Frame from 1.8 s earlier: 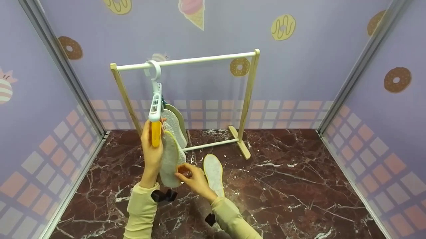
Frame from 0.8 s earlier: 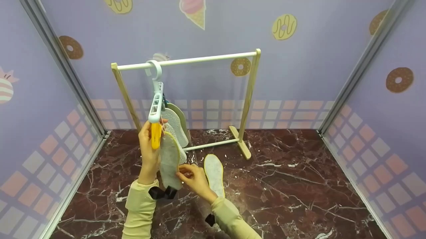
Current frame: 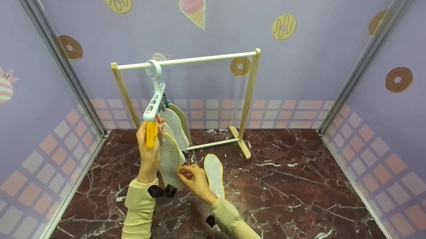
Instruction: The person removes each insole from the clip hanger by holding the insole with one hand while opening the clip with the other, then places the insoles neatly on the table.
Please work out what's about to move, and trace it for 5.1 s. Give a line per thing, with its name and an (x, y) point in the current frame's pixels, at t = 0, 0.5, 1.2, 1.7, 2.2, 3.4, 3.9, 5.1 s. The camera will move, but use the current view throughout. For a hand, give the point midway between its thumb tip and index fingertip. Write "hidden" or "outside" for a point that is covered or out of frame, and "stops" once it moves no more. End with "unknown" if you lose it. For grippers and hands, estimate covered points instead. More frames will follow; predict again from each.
grey insole with yellow edge: (170, 161) (170, 162) (175, 161) (182, 159) (190, 158) (202, 159) (206, 164) (212, 173)
left hand: (156, 114) (156, 116) (153, 116) (151, 117) (146, 116) (134, 118) (138, 118) (138, 121)
right hand: (176, 170) (178, 170) (183, 169) (189, 168) (195, 166) (203, 164) (206, 165) (214, 168)

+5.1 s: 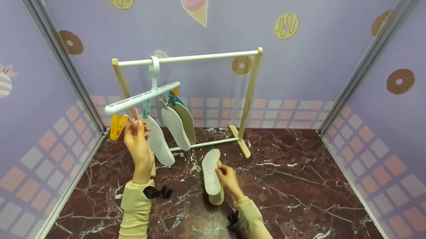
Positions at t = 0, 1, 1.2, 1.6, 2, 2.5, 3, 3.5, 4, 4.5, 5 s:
left hand: (138, 118) (136, 119) (135, 119) (134, 119) (134, 120) (136, 120) (134, 120) (133, 118) (135, 118) (133, 115) (130, 108)
right hand: (214, 166) (218, 168) (217, 168) (217, 170) (218, 173) (219, 175) stops

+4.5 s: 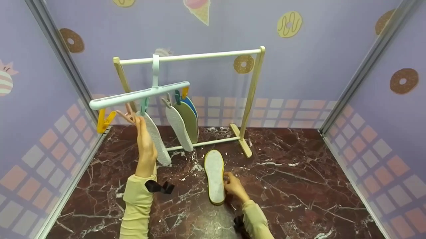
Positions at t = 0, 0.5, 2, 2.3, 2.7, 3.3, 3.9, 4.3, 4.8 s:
white textured insole: (156, 139) (156, 139) (156, 139) (156, 139) (156, 139) (156, 139) (164, 151) stops
left hand: (134, 114) (132, 107) (139, 103) (140, 102) (141, 102) (140, 102) (143, 100) (144, 99) (147, 99)
right hand: (223, 176) (223, 174) (214, 164) (209, 161) (195, 159) (179, 157) (177, 159) stops

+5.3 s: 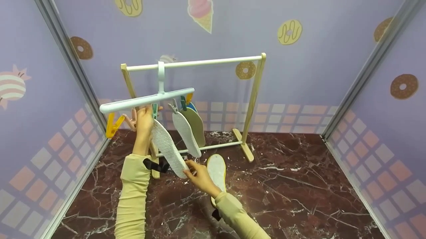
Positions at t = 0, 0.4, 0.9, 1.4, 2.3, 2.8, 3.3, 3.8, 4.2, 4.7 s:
white textured insole: (168, 149) (168, 149) (170, 151) (171, 151) (176, 148) (180, 148) (186, 147) (192, 145) (195, 146) (200, 146)
right hand: (181, 164) (182, 164) (184, 166) (185, 166) (190, 165) (192, 164) (196, 164) (200, 163) (202, 164) (206, 163)

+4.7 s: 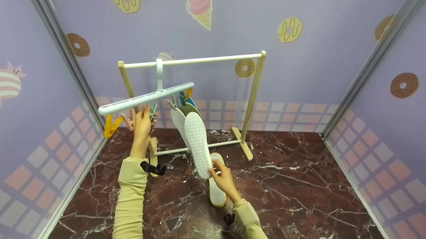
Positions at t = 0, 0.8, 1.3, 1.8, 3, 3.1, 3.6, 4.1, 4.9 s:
white textured insole: (198, 145) (206, 147) (214, 151) (223, 154) (232, 162) (232, 164) (236, 170) (235, 174) (239, 176)
left hand: (149, 105) (148, 106) (146, 107) (146, 107) (139, 110) stops
right hand: (205, 162) (213, 165) (219, 169) (227, 171) (236, 173) (236, 174) (239, 175) (240, 177) (245, 179)

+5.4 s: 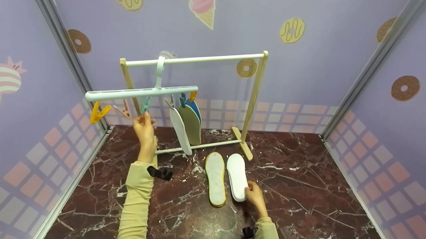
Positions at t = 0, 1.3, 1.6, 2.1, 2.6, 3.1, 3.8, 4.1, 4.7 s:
white textured insole: (180, 131) (180, 131) (180, 131) (180, 131) (180, 131) (180, 131) (193, 134) (194, 135) (195, 137)
left hand: (144, 112) (156, 99) (160, 96) (165, 95) (167, 99) stops
right hand: (245, 182) (242, 186) (243, 187) (245, 187) (245, 185) (238, 178) (220, 164) (218, 157) (215, 153)

